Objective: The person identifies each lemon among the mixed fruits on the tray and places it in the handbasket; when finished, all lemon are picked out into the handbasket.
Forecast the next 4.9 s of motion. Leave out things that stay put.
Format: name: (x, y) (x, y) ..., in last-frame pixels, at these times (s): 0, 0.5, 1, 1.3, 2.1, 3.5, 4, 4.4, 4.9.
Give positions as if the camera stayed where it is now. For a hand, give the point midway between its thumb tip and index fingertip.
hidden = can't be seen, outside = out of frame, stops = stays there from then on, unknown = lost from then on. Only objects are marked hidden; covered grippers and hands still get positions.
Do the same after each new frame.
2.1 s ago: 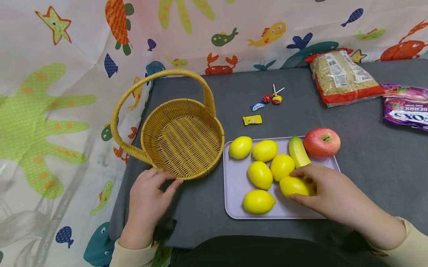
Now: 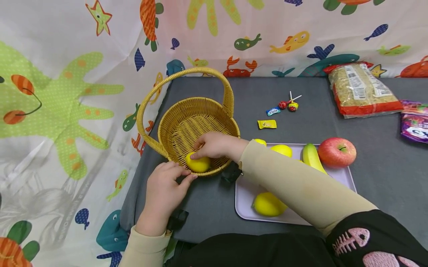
yellow lemon: (270, 204) (270, 204) (270, 204) (268, 203) (266, 207) (215, 158) stops
right hand: (195, 153) (214, 146) (258, 193) (263, 204) (260, 208) (211, 159) (209, 163) (207, 156) (232, 153)

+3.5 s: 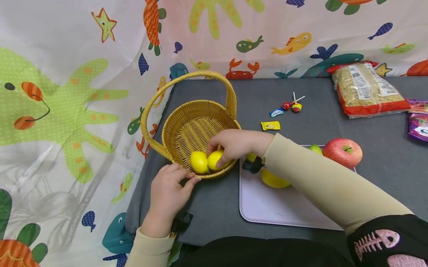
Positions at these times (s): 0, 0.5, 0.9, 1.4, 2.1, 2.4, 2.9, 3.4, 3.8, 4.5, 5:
yellow lemon: (275, 177) (275, 177) (275, 177) (275, 177) (277, 176) (276, 177) (273, 182) (271, 183) (259, 171) (216, 142) (216, 143)
right hand: (214, 161) (212, 165) (211, 158) (235, 155) (268, 176) (268, 179) (265, 185) (264, 185) (250, 171) (210, 139) (209, 142)

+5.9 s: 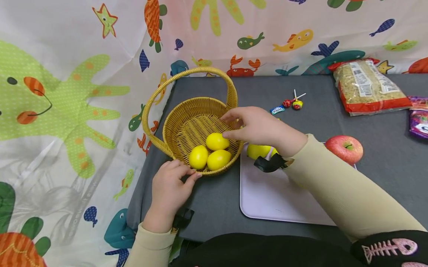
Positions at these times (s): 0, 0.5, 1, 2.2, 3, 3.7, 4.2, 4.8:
yellow lemon: (257, 150) (257, 150) (257, 150) (199, 133) (191, 137) stops
right hand: (224, 129) (253, 144) (252, 152) (196, 130) (190, 134) (196, 128) (233, 130) (274, 156)

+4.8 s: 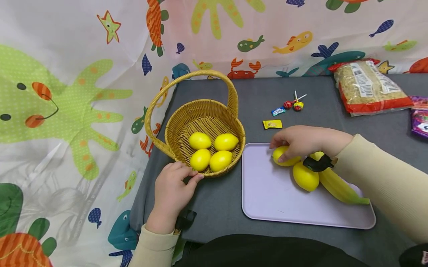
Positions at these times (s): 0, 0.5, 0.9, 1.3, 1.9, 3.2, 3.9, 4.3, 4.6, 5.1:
yellow lemon: (286, 156) (282, 154) (242, 139) (209, 142) stops
yellow lemon: (306, 177) (306, 177) (306, 177) (306, 177) (306, 177) (306, 177) (306, 177) (306, 177) (302, 183) (296, 185)
right hand: (275, 156) (272, 157) (233, 138) (203, 141) (200, 144) (202, 141) (274, 145) (301, 170) (295, 179) (286, 181)

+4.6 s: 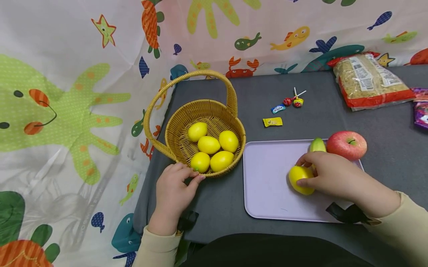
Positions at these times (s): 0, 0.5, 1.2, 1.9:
yellow lemon: (302, 180) (296, 182) (221, 131) (211, 127)
right hand: (297, 177) (287, 179) (220, 127) (207, 123)

